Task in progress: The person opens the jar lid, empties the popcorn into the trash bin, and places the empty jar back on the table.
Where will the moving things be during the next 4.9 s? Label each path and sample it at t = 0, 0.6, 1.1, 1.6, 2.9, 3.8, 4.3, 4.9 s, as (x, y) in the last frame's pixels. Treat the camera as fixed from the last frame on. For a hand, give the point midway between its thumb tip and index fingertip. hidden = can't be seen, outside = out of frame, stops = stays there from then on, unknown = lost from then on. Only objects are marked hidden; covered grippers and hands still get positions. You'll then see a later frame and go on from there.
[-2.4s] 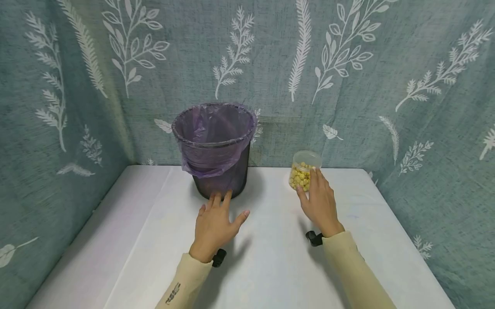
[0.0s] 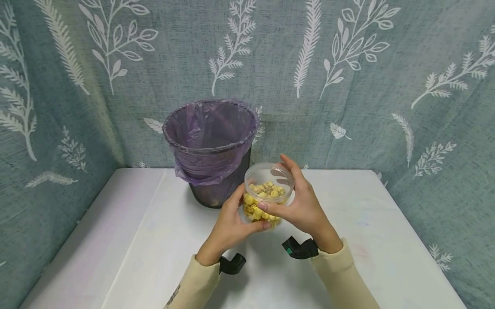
yellow popcorn: (262, 203) (257, 203) (260, 210) (253, 198) (255, 199) (255, 199) (258, 208) (255, 202)

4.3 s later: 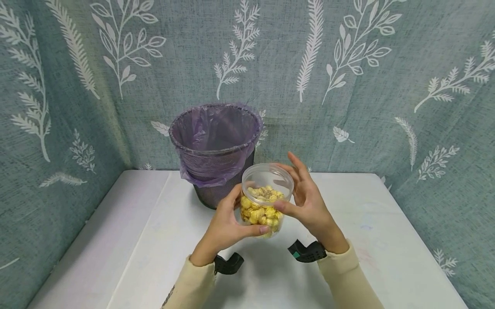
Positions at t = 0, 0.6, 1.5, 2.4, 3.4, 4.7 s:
clear round jar lid: (268, 182) (265, 179) (263, 179) (265, 179) (269, 180) (299, 171)
right hand: (275, 173) (271, 174) (272, 173) (270, 175) (272, 175) (301, 164)

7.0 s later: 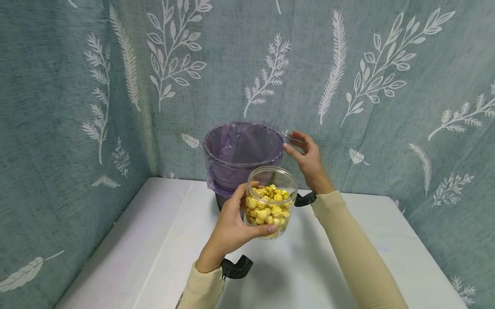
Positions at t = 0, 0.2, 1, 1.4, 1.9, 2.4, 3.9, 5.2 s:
clear plastic jar: (271, 203) (268, 202) (260, 200) (238, 170) (234, 125) (239, 120) (239, 125) (243, 130)
yellow popcorn: (268, 208) (266, 206) (259, 204) (237, 175) (232, 129) (235, 122) (240, 129) (244, 133)
left hand: (261, 204) (258, 202) (251, 199) (230, 171) (225, 126) (231, 118) (233, 124) (235, 127)
right hand: (283, 140) (272, 138) (269, 140) (269, 140) (271, 139) stops

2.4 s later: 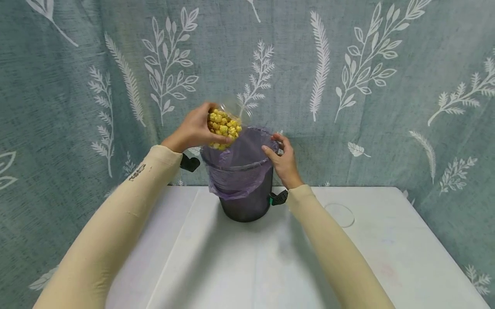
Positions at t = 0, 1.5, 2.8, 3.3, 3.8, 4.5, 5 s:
clear plastic jar: (227, 125) (229, 129) (234, 135) (235, 136) stops
yellow popcorn: (224, 128) (230, 134) (234, 137) (236, 138) stops
left hand: (219, 124) (223, 129) (225, 132) stops

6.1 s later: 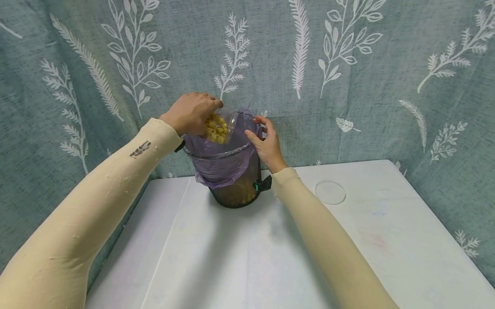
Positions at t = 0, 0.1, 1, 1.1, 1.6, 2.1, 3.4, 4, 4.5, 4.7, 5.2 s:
clear plastic jar: (219, 126) (219, 126) (220, 126) (220, 126) (222, 126) (223, 126) (227, 127) (226, 127) (223, 117) (223, 108) (210, 106)
yellow popcorn: (217, 130) (215, 129) (218, 132) (219, 134) (219, 135) (235, 191) stops
left hand: (208, 122) (208, 122) (208, 124) (208, 124) (209, 124) (208, 122) (216, 114) (217, 112) (211, 113) (210, 110) (203, 104)

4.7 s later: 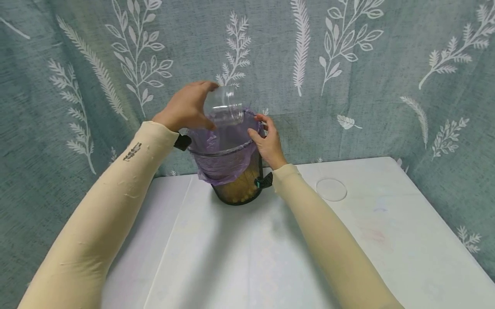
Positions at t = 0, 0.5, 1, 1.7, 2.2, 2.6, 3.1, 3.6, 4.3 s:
clear plastic jar: (224, 106) (212, 104) (207, 101) (209, 104) (213, 108) (227, 146) (258, 206) (275, 226) (279, 238)
left hand: (212, 109) (205, 102) (201, 102) (203, 105) (207, 110) (222, 150) (250, 210) (265, 230) (270, 240)

